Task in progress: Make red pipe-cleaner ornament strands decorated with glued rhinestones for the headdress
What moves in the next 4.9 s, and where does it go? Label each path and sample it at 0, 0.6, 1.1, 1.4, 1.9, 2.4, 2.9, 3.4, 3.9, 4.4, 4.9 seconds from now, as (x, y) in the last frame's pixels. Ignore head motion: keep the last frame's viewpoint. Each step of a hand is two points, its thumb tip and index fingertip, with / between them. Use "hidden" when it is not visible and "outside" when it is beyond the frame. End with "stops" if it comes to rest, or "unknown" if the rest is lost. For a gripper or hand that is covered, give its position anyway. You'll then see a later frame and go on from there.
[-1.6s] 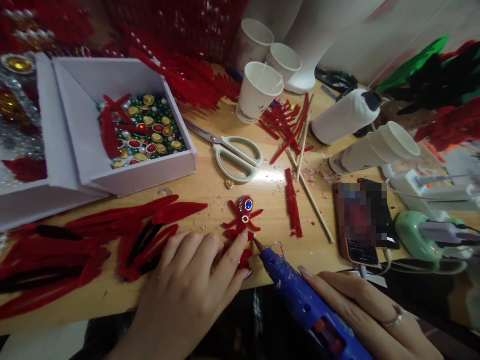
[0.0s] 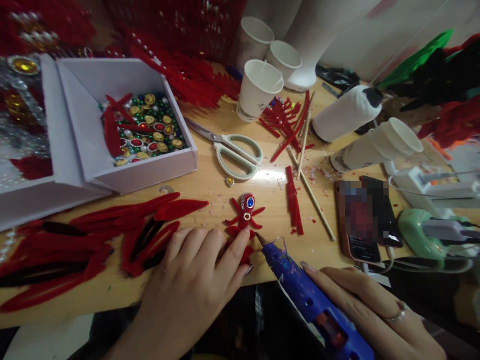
blue hot glue gun: (309, 298) (309, 298) (309, 299) (309, 299) (310, 297) (311, 295) (316, 289) (330, 290) (334, 182) (324, 210) (324, 210)
red pipe-cleaner ornament strand with rhinestones: (245, 229) (245, 229) (245, 229) (246, 230) (246, 230) (246, 230) (245, 230) (245, 229) (235, 236) (233, 234) (244, 272)
left hand: (241, 259)/(248, 230) (242, 259)/(249, 230) (242, 259)/(248, 231) (242, 258)/(248, 230) (242, 259)/(248, 230) (242, 258)/(248, 230) (242, 258)/(246, 232) (240, 259)/(245, 232) (231, 247)/(222, 231) (230, 240)/(222, 235) (256, 282)/(231, 243)

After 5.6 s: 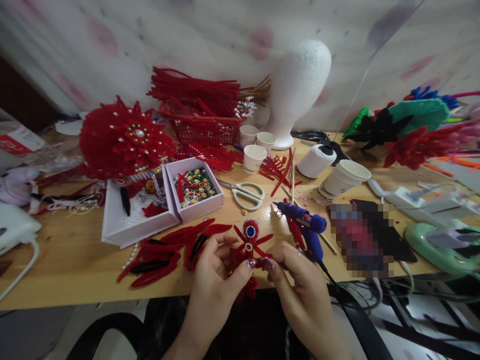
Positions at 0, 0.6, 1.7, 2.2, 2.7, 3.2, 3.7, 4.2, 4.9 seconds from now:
red pipe-cleaner ornament strand with rhinestones: (247, 260) (232, 240) (150, 265) (98, 256) (115, 257) (192, 266) (217, 286) (227, 318) (207, 284)
left hand: (251, 256)/(238, 242) (239, 234)/(225, 225) (143, 260)/(154, 241) (82, 253)/(98, 242) (109, 251)/(107, 241) (192, 263)/(174, 244) (226, 281)/(198, 259) (242, 324)/(214, 278) (217, 287)/(184, 267)
right hand: (270, 258)/(272, 278) (316, 251)/(313, 296) (145, 184)/(152, 199) (193, 161)/(197, 184) (229, 221)/(217, 224) (246, 249)/(236, 257) (252, 253)/(250, 261) (282, 225)/(274, 228) (233, 277)/(228, 278)

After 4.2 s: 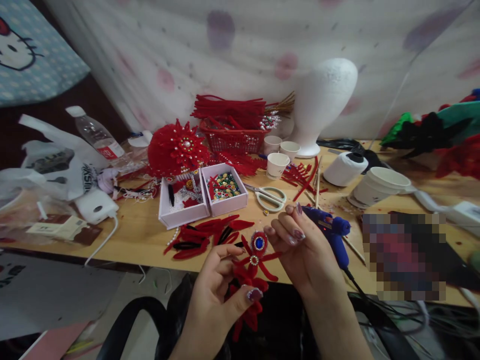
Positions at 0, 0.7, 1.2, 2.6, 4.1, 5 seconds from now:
red pipe-cleaner ornament strand with rhinestones: (249, 279) (234, 255) (238, 258) (227, 242) (272, 238) (267, 237)
left hand: (261, 280)/(239, 253) (242, 257)/(217, 241) (244, 259)/(223, 242) (232, 239)/(219, 227) (280, 236)/(263, 223) (302, 259)/(297, 233)
right hand: (295, 207)/(291, 215) (254, 254)/(251, 254) (261, 250)/(252, 251) (453, 196)/(421, 199) (414, 238)/(371, 290) (308, 234)/(278, 203)

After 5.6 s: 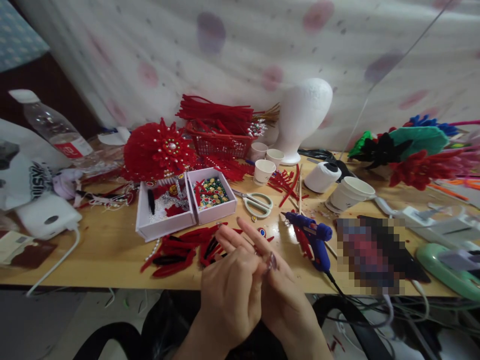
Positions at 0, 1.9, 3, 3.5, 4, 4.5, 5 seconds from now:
left hand: (255, 264)/(265, 268) (196, 255)/(205, 246) (261, 273)/(258, 271) (255, 278)/(255, 282) unknown
right hand: (271, 261)/(246, 222) (268, 233)/(209, 236) (273, 241)/(213, 242) (277, 251)/(216, 248) (265, 253)/(219, 238) (250, 255)/(227, 236) (258, 261)/(225, 241)

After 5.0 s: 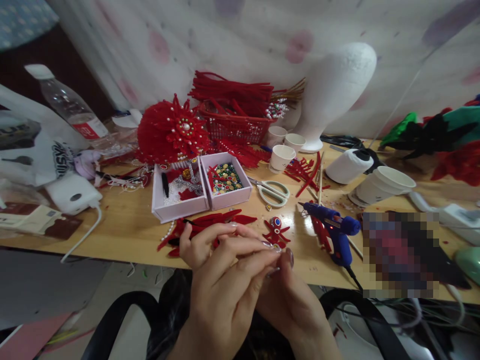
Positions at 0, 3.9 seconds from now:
left hand: (260, 261)/(277, 256) (252, 273)/(254, 283)
right hand: (283, 253)/(245, 229) (299, 267)/(260, 261)

